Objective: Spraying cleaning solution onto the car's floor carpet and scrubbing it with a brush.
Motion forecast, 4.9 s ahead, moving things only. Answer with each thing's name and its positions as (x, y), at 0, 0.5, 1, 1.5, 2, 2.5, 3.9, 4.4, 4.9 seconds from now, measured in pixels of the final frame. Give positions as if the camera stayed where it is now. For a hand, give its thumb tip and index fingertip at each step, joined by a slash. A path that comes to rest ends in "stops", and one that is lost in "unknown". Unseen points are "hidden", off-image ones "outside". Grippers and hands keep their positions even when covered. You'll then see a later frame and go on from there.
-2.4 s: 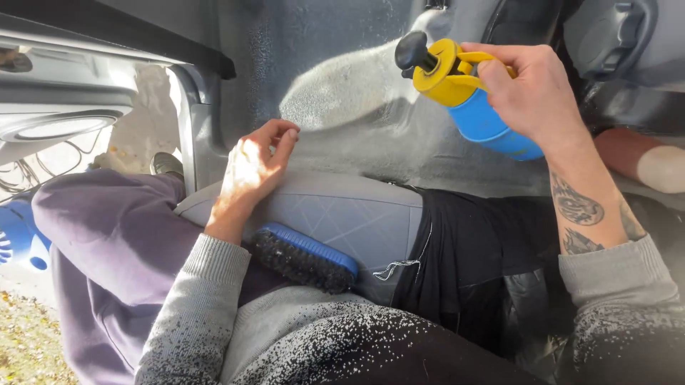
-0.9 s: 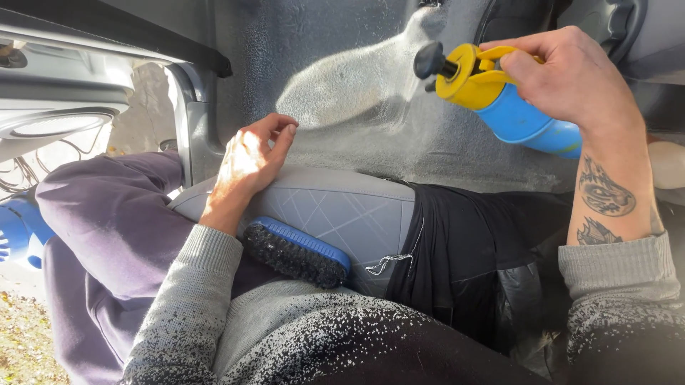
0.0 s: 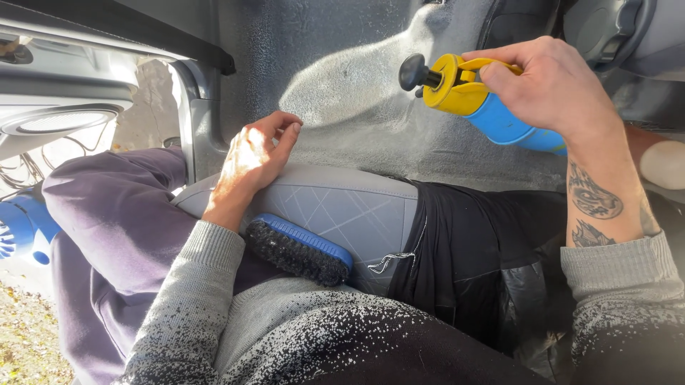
blue and yellow pump sprayer: (489, 107) (468, 118) (473, 113) (468, 118) (487, 95) (483, 73) (481, 74) (453, 90) (442, 99)
right hand: (491, 72)/(470, 56) (471, 85)/(446, 69) (476, 81)/(453, 63) (472, 87)/(446, 70) (501, 56)/(480, 39) (505, 36)/(492, 9) (497, 28)/(484, 5) (469, 52)/(450, 30) (455, 67)/(434, 45)

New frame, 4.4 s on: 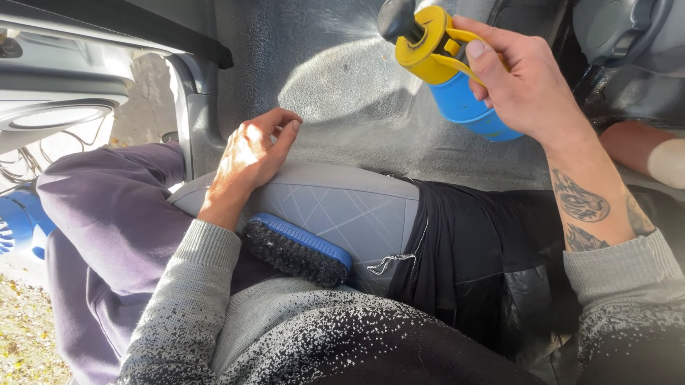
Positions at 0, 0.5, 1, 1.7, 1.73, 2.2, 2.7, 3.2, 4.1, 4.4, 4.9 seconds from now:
blue and yellow pump sprayer: (454, 86) (443, 95) (441, 87) (448, 70) (447, 70) (445, 63) (442, 65) (444, 66) (478, 57) (480, 59) (483, 69)
right hand: (471, 46)/(451, 23) (456, 61)/(435, 39) (471, 50)/(446, 27) (488, 32)/(458, 4) (488, 32)/(458, 4) (503, 28)/(471, 6) (499, 30)/(466, 15) (504, 30)/(468, 15) (531, 12)/(514, 58) (534, 11)/(517, 59) (526, 10)/(504, 55)

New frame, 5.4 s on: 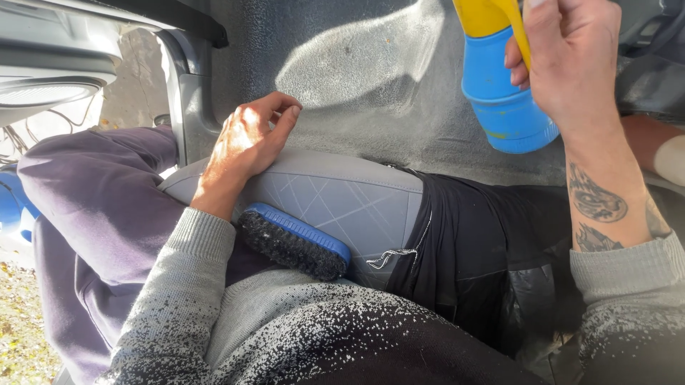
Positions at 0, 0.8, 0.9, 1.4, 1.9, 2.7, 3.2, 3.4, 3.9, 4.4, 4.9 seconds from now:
blue and yellow pump sprayer: (497, 56) (368, 4) outside outside outside outside outside outside outside outside (297, 1)
left hand: (297, 109)/(297, 108) (280, 106)/(280, 102) (278, 105)/(278, 100) (268, 100)/(268, 97) (269, 97)/(268, 94) (274, 96)/(275, 94) (274, 50)/(261, 20) (259, 22)/outside (247, 18)/outside (229, 18)/outside (227, 39)/(214, 21)
right hand: outside/(508, 34) (323, 17)/outside outside outside outside unknown

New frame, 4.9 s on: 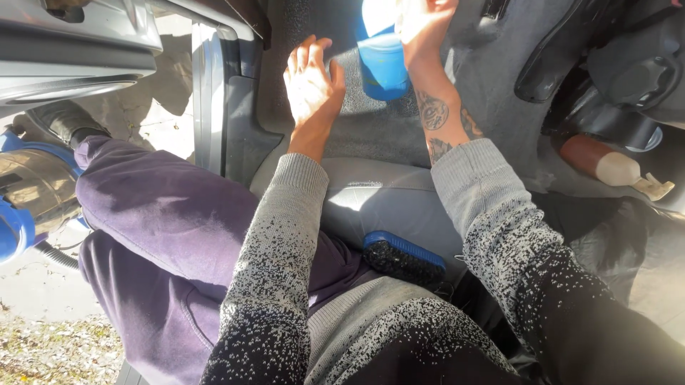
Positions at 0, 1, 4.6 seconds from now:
blue and yellow pump sprayer: (382, 34) (410, 108) hidden
left hand: (333, 64)/(324, 43) (231, 65)/(236, 40) (365, 31)/(375, 64)
right hand: outside (406, 66)/(383, 66) unknown

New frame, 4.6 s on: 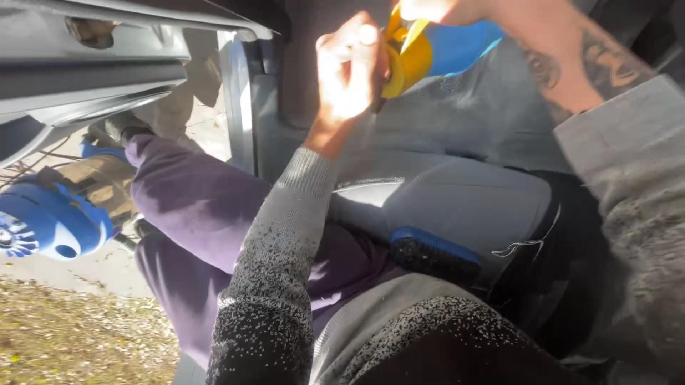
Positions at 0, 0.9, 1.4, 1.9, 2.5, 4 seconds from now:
blue and yellow pump sprayer: hidden hidden hidden (648, 84) (661, 105) (672, 119)
blue scrub brush with black bristles: (435, 255) (435, 255) (435, 255) (435, 255) (415, 242) (417, 158)
left hand: (338, 16)/(359, 48) (277, 53)/(302, 74) (398, 214)/(397, 203) (425, 259)/(445, 248) (428, 251)/(431, 244) (426, 194)/(400, 144)

